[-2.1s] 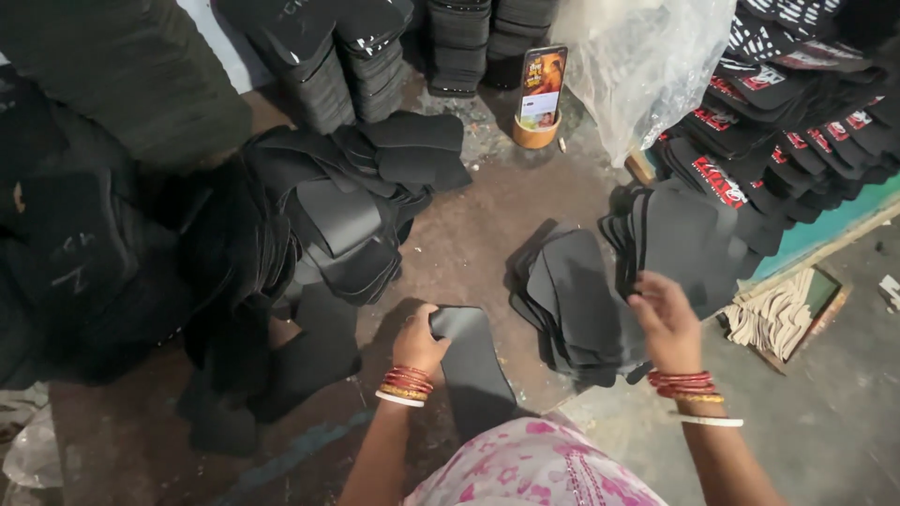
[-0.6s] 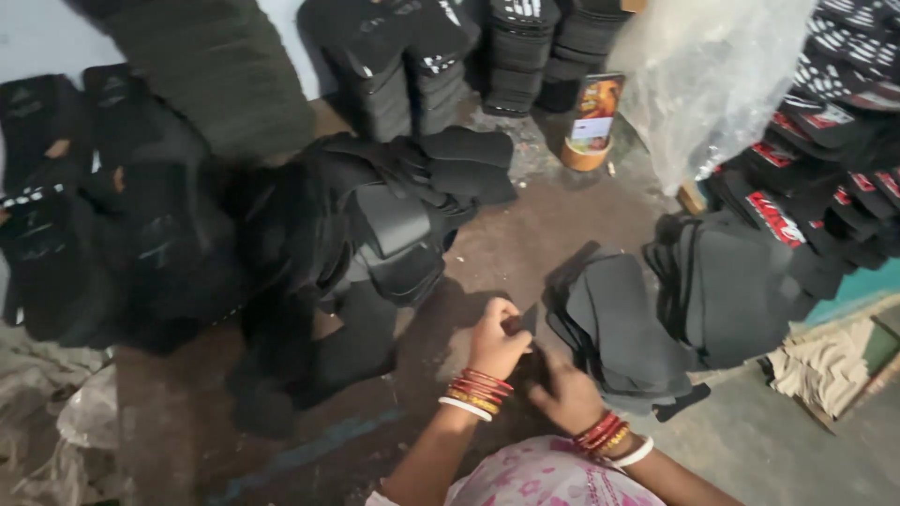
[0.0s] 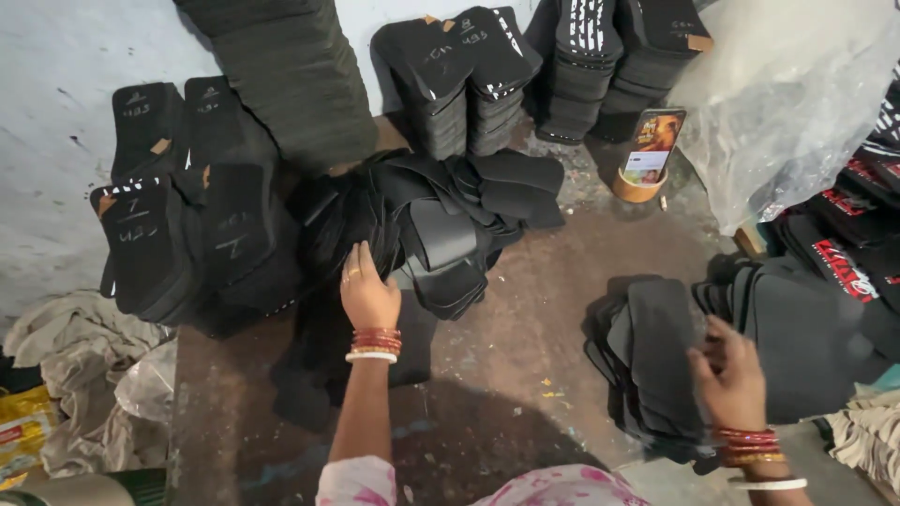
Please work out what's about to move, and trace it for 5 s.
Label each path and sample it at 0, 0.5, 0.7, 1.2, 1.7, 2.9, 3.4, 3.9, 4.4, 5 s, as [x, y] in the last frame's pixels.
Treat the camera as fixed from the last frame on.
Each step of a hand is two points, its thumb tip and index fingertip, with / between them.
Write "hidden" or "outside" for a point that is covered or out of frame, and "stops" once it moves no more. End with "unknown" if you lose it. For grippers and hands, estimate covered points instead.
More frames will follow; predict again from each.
bunch of black and grey cut sheets: [342, 239] [348, 251] [428, 311] [504, 360] [503, 344] [575, 364] [569, 374] [588, 367] [567, 357] [590, 365]
black cut sheet: hidden hidden hidden hidden hidden hidden hidden hidden [573, 337] [757, 336]
left hand: [385, 279]/[359, 241] [330, 271]/[313, 262] [362, 314]/[352, 310] [446, 376]/[443, 367] [515, 362]/[502, 352] [545, 390]/[543, 369] [594, 399]/[574, 379] [579, 391]/[586, 382] [556, 387]/[558, 372] [549, 403]/[581, 387]
right hand: [698, 353]/[720, 319] [675, 365]/[670, 343] [612, 356]/[613, 326] [577, 360]/[573, 347] [536, 385]/[545, 344] [610, 379]/[624, 369] [605, 439]/[615, 377] [630, 432]/[628, 368] [591, 405]/[598, 359] [699, 369]/[725, 338]

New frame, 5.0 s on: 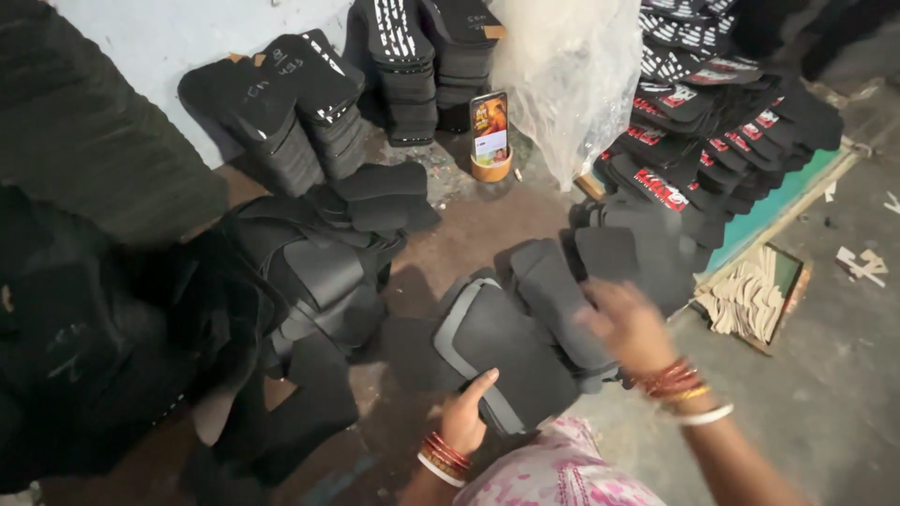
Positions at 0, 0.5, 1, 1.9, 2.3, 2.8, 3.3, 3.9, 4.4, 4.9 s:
bunch of black and grey cut sheets: [499, 351] [492, 366] [485, 354] [492, 359] [485, 366] [503, 351] [485, 343] [480, 365] [496, 368] [497, 357]
black cut sheet: hidden [512, 370] [517, 344] [649, 259] [649, 259] [649, 259] hidden hidden hidden hidden
dark grey cut sheet: hidden hidden hidden hidden hidden [504, 348] [494, 326] [550, 302] stops
left hand: [477, 403]/[498, 376] [476, 366]/[485, 363] [483, 389]/[484, 357] [502, 390]/[500, 368] [484, 386]/[478, 366] [505, 392]/[494, 367] [506, 385]/[490, 359] [451, 376]/[456, 361] [510, 399]/[499, 363] [496, 387]/[487, 359]
right hand: [581, 321]/[590, 285] [567, 372]/[553, 332] [548, 364]/[547, 329] [538, 350]/[537, 345] [529, 358]/[527, 341] [604, 299]/[604, 275] [507, 391]/[504, 336] [534, 345]/[523, 314] [532, 351]/[523, 330] [530, 389]/[523, 370]

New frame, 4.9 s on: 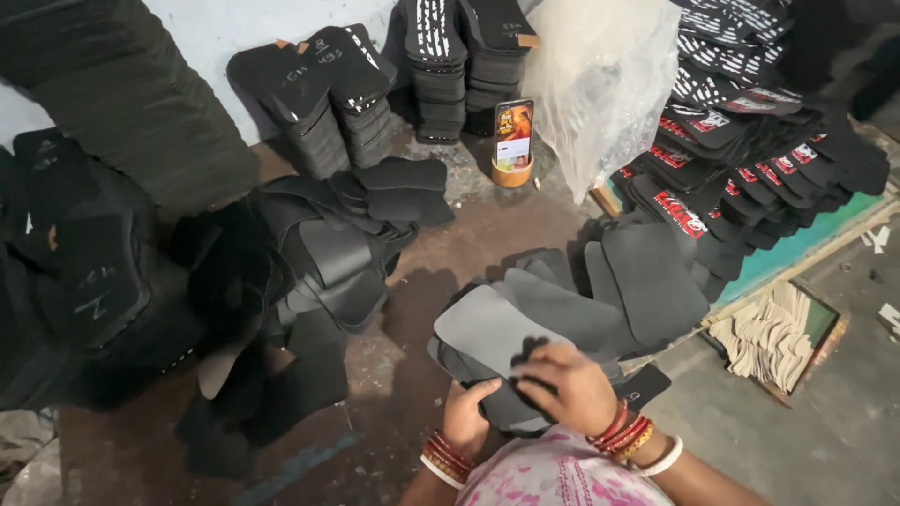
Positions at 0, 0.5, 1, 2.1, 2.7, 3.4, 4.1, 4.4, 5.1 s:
bunch of black and grey cut sheets: [499, 351] [499, 350] [486, 337] [494, 342] [497, 338] [481, 344] [499, 355] [494, 334] [506, 345]
dark grey cut sheet: [499, 335] [600, 288] [646, 276] [646, 276] [646, 276] [646, 276] hidden hidden hidden
dark grey cut sheet: hidden hidden hidden [497, 327] [503, 329] [567, 323] [648, 257] [658, 267] [658, 267]
left hand: [495, 381]/[489, 354] [498, 383]/[494, 354] [494, 389]/[503, 369] [492, 378]/[492, 358] [498, 387]/[502, 362] [471, 392]/[483, 362] [473, 389]/[489, 365] [503, 361]/[501, 348] [480, 391]/[497, 356]
right hand: [527, 386]/[522, 366] [629, 306]/[629, 282] [515, 357]/[526, 327] [537, 346]/[542, 323] [528, 356]/[537, 318] [575, 329]/[575, 294] [624, 291]/[631, 278] [514, 382]/[519, 343] [568, 325]/[579, 285]

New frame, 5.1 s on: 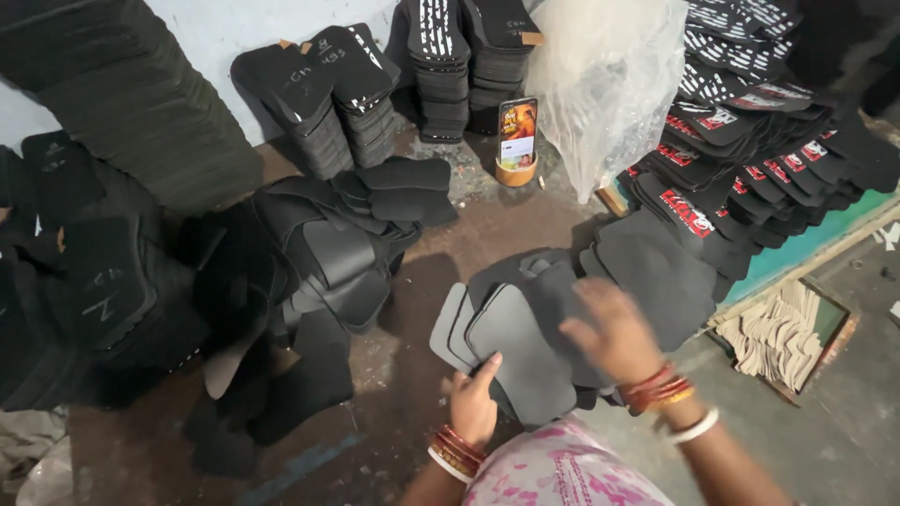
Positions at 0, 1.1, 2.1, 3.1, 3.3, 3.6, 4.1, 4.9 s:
bunch of black and grey cut sheets: [506, 349] [488, 340] [484, 353] [482, 347] [478, 345] [477, 355] [486, 367] [478, 362]
black cut sheet: hidden hidden hidden hidden hidden hidden [511, 358] [667, 261]
left hand: [481, 395]/[497, 359] [479, 371]/[488, 359] [438, 363]/[479, 341] [471, 375]/[466, 349] [463, 373]/[460, 343] [447, 371]/[471, 348] [462, 373]/[462, 351] [475, 377]/[471, 354]
right hand: [567, 329]/[578, 288] [544, 375]/[543, 363] [531, 387]/[527, 368] [514, 393]/[518, 374] [509, 391]/[516, 348] [519, 388]/[533, 376] [532, 364]/[533, 354] [514, 367]/[514, 332]

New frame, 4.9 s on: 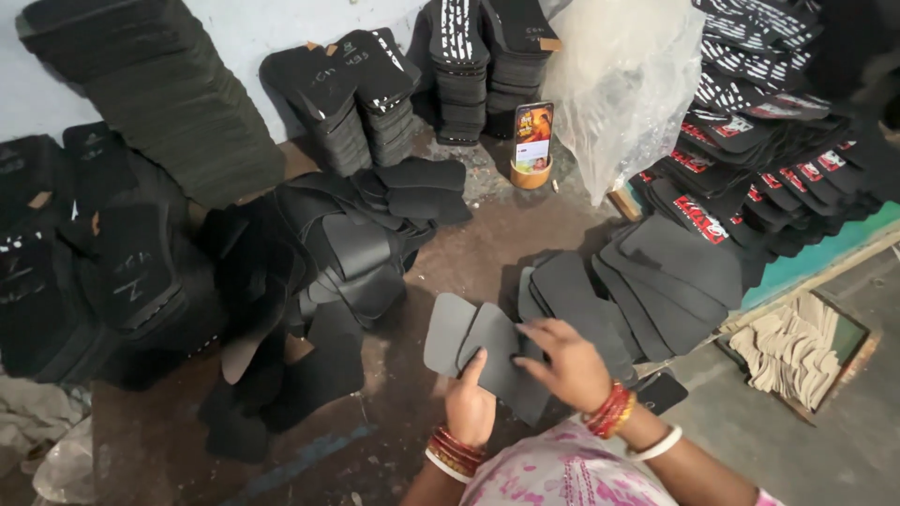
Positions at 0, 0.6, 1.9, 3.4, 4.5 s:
bunch of black and grey cut sheets: [487, 354] [485, 353] [474, 352] [511, 349] hidden
left hand: [483, 370]/[480, 347] [474, 379]/[478, 349] [457, 378]/[467, 343] [477, 344]/[500, 329] [427, 360]/[421, 344]
right hand: [523, 359]/[523, 325] [513, 369]/[515, 327] [532, 356]/[534, 324] [554, 350]/[557, 329] [598, 318]/[602, 281]

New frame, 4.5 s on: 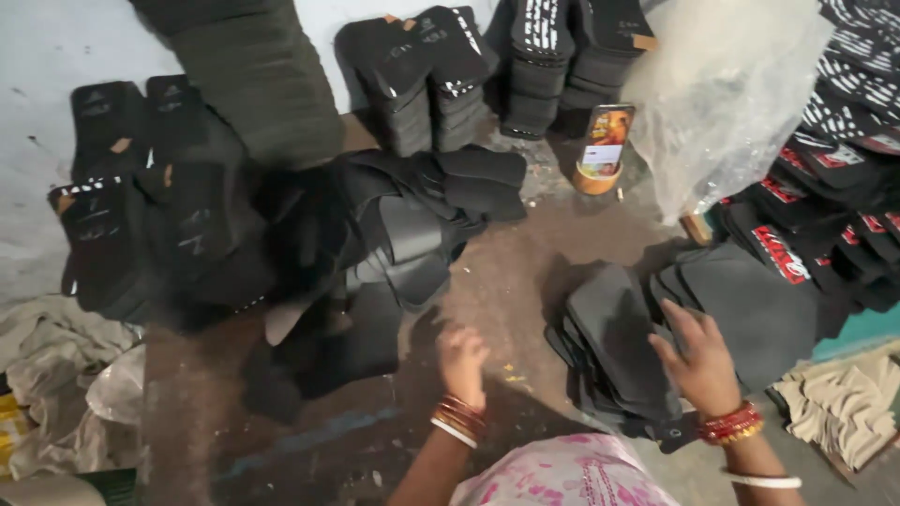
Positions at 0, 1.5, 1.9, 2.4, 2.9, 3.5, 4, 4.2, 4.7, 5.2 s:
glossy dark grey cut sheet: hidden [518, 382] [552, 373] [518, 325] [546, 312] [737, 297] [751, 304] stops
small stack of black cut sheets: hidden [455, 358] [455, 358] [455, 358] [455, 358] [471, 353] [475, 355] [512, 354] [543, 374] [578, 365]
left hand: [466, 346]/[462, 330] [496, 375]/[490, 364] [532, 373]/[534, 361] [487, 329]/[481, 342] [544, 352]/[542, 340] [441, 379]/[405, 347] [443, 381]/[412, 335] [472, 380]/[456, 326] [497, 363]/[518, 347] [521, 383]/[533, 348]
right hand: [654, 338]/[667, 300] [533, 375]/[539, 363] [568, 367]/[554, 354] [603, 363]/[601, 307] [571, 325]/[568, 331] [748, 300]/[777, 280] [592, 334]/[590, 308] [523, 371]/[517, 323] [531, 362]/[518, 347] [567, 338]/[587, 312]

